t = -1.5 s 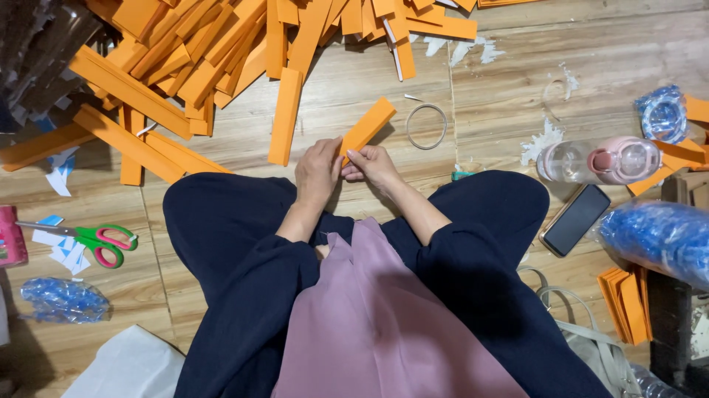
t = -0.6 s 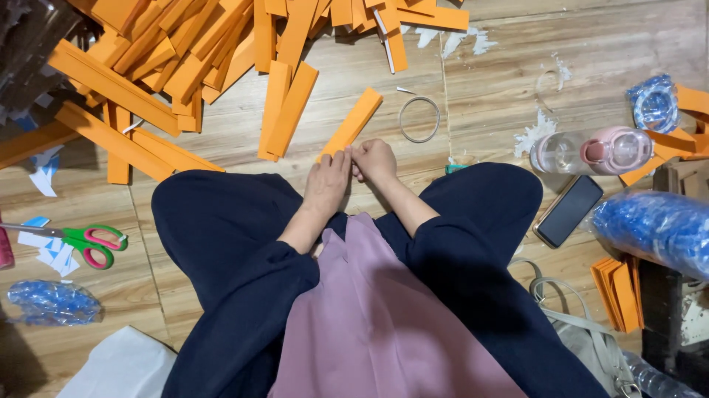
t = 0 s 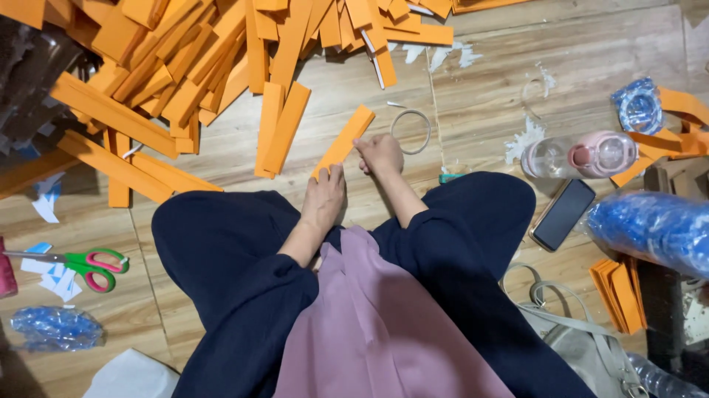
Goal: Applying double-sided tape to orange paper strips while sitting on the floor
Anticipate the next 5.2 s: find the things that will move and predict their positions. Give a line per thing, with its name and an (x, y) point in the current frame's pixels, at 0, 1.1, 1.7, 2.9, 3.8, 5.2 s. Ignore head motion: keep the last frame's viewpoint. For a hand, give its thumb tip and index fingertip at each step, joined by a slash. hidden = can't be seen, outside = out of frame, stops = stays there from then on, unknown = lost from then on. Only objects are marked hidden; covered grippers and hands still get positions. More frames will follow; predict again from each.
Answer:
thin roll of double-sided tape: (410, 132) (396, 130) (381, 187) (350, 193) (346, 186) (397, 143)
left hand: (336, 182)/(338, 167) (326, 171)/(329, 165) (323, 174)/(322, 172) (316, 171)/(315, 169) (314, 171)/(315, 168) (312, 175)/(312, 158)
right hand: (356, 143)/(362, 157) (410, 115)/(415, 114) (370, 165)/(363, 161) (329, 181)/(334, 179) (330, 170)/(331, 168) (368, 141)/(375, 136)

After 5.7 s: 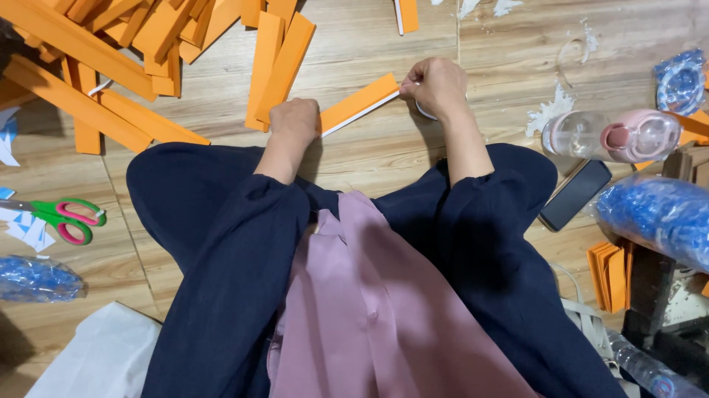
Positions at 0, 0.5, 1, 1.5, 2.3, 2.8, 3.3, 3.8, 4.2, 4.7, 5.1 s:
orange paper strip: (354, 106) (355, 106) (355, 106) (354, 106) (339, 106) (335, 110) (335, 108) outside hidden hidden hidden
orange paper strip: (286, 67) (286, 67) (286, 67) (286, 67) (286, 67) (286, 67) (286, 67) (286, 67) (288, 61) (355, 98) (356, 98)
thin roll of double-sided tape: (431, 102) (429, 107) (428, 108) (428, 109) (409, 126) (407, 129) (428, 115) (424, 124) (413, 120) (414, 135) (370, 144)
left hand: (308, 133)/(309, 119) (314, 137)/(309, 116) (317, 139)/(310, 115) (316, 138)/(309, 116) (378, 156)/(346, 112) (396, 154)/(384, 104) (386, 146)/(381, 107) (305, 26)/(340, 4) (287, 94)/(269, 93) (337, 124)/(332, 118) (330, 129)/(329, 122)
right hand: (400, 90)/(406, 89) (398, 88)/(403, 87) (400, 88)/(403, 86) (400, 86)/(404, 86) (392, 101)/(396, 103) (389, 102)/(393, 106) (410, 79)/(425, 67) (419, 76)/(443, 51) (399, 106)/(398, 92) (400, 106)/(406, 108) (344, 135)/(350, 132)

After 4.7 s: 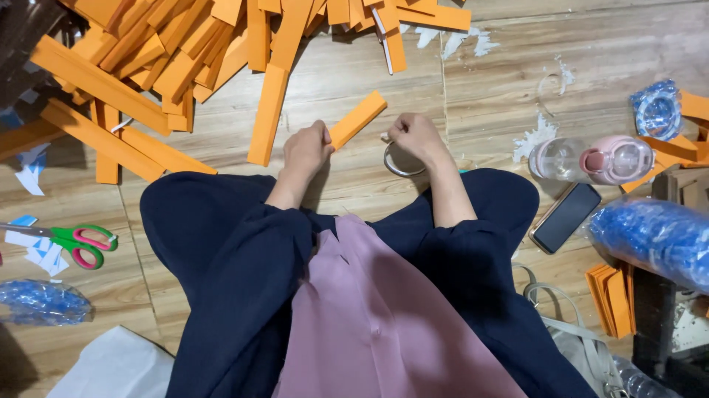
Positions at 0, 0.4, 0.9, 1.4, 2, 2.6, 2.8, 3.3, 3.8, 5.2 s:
thin roll of double-sided tape: (404, 158) (362, 167) (352, 167) (350, 165) (350, 163) (350, 162) (350, 161) (350, 162) (349, 163) (404, 116)
left hand: (332, 149)/(327, 144) (326, 154)/(325, 147) (318, 157)/(320, 151) (313, 159)/(318, 151) stops
right hand: (390, 132)/(396, 134) (337, 159)/(344, 156) (322, 161)/(328, 159) (320, 159)/(327, 157) (320, 157)/(332, 155) (318, 160)/(327, 158) (320, 159)/(327, 157) (320, 158)/(330, 156) (322, 158)/(330, 156) (374, 116)/(380, 111)

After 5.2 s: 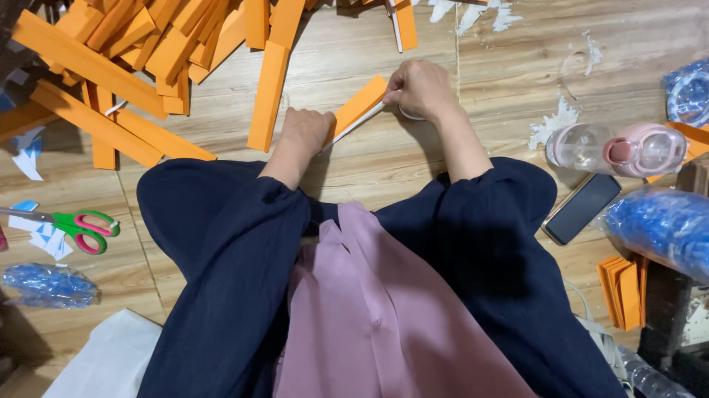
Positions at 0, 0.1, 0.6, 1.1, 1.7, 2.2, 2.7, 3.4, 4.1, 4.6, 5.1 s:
orange paper strip: (353, 111) (355, 110) (356, 109) (355, 109) (353, 110) (342, 119) (325, 134) (314, 140) hidden hidden hidden
orange paper strip: (268, 96) (268, 96) (268, 96) (268, 96) (268, 96) (268, 96) (268, 96) (268, 96) (268, 96) (360, 117) (362, 129)
thin roll of double-sided tape: (414, 103) (417, 101) (419, 104) (417, 106) (415, 107) (412, 130) (394, 149) (418, 154) (407, 139) (393, 153) (372, 167)
left hand: (315, 142)/(325, 124) (315, 141)/(325, 124) (315, 139)/(324, 124) (314, 139)/(325, 125) (314, 142)/(324, 125) (378, 154)/(373, 107) (377, 171)/(354, 125) (351, 163)/(348, 139) (266, 47)/(231, 14) (350, 147)/(344, 134) (325, 148)/(328, 138)
right hand: (382, 102)/(389, 96) (386, 98)/(393, 93) (391, 91)/(397, 91) (395, 88)/(395, 89) (394, 86)/(395, 87) (389, 106)/(396, 105) (376, 122)/(381, 123) (408, 109)/(429, 81) (399, 122)/(401, 104) (371, 133)/(384, 133) (344, 154)/(351, 153)

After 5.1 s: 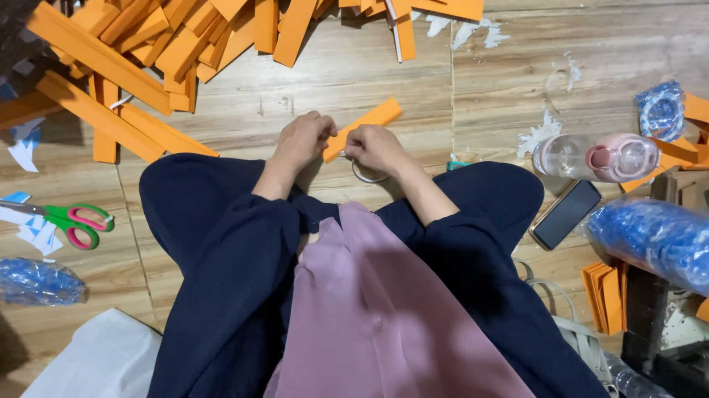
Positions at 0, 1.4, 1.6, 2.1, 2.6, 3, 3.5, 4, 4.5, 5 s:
orange paper strip: (362, 129) (366, 128) (367, 128) (368, 126) (361, 132) (362, 132) (364, 128) (378, 119) (375, 117) (381, 120)
thin roll of double-sided tape: (371, 165) (360, 166) (362, 166) (361, 165) (396, 137) (398, 137) (399, 139) (401, 143) (401, 144) (387, 152)
left hand: (326, 145)/(330, 135) (326, 144)/(328, 145) (325, 157)/(329, 145) (325, 145)/(337, 130) (324, 137)/(339, 129) (325, 137)/(339, 129) (321, 146)/(335, 131) (374, 145)/(373, 143) (375, 144)/(373, 140) (370, 136)/(369, 132)
right hand: (344, 152)/(351, 151) (333, 155)/(340, 155) (333, 155)/(341, 155) (337, 152)/(345, 153) (373, 135)/(378, 130) (375, 134)/(380, 132) (378, 130)/(382, 132) (380, 130)/(384, 131) (377, 139)/(383, 137) (372, 128)/(377, 129)

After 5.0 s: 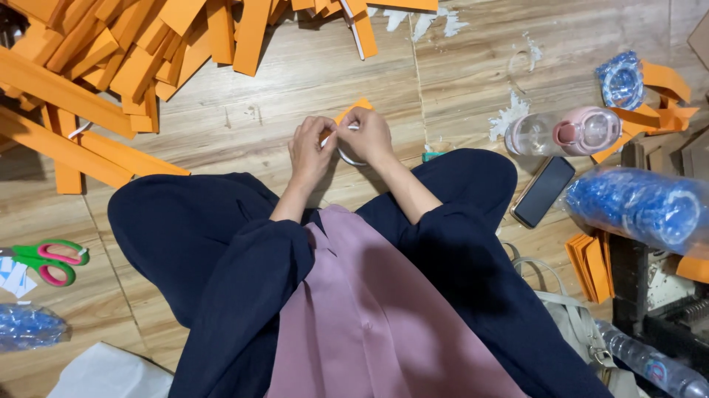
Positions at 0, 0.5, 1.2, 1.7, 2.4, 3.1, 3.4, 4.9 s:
thin roll of double-sided tape: (354, 148) (358, 143) (509, 12) (579, 34) stops
tape roll in small blue wrapper: (620, 82) (620, 82) (620, 82) (629, 65) (606, 64) outside (480, 15) (480, 15)
right hand: (339, 126)/(344, 127) (338, 132)/(341, 126) (495, 11)/outside (627, 64)/(629, 54) (587, 111)/(601, 108) (645, 38)/(662, 39) (550, 67)/(584, 22) unknown

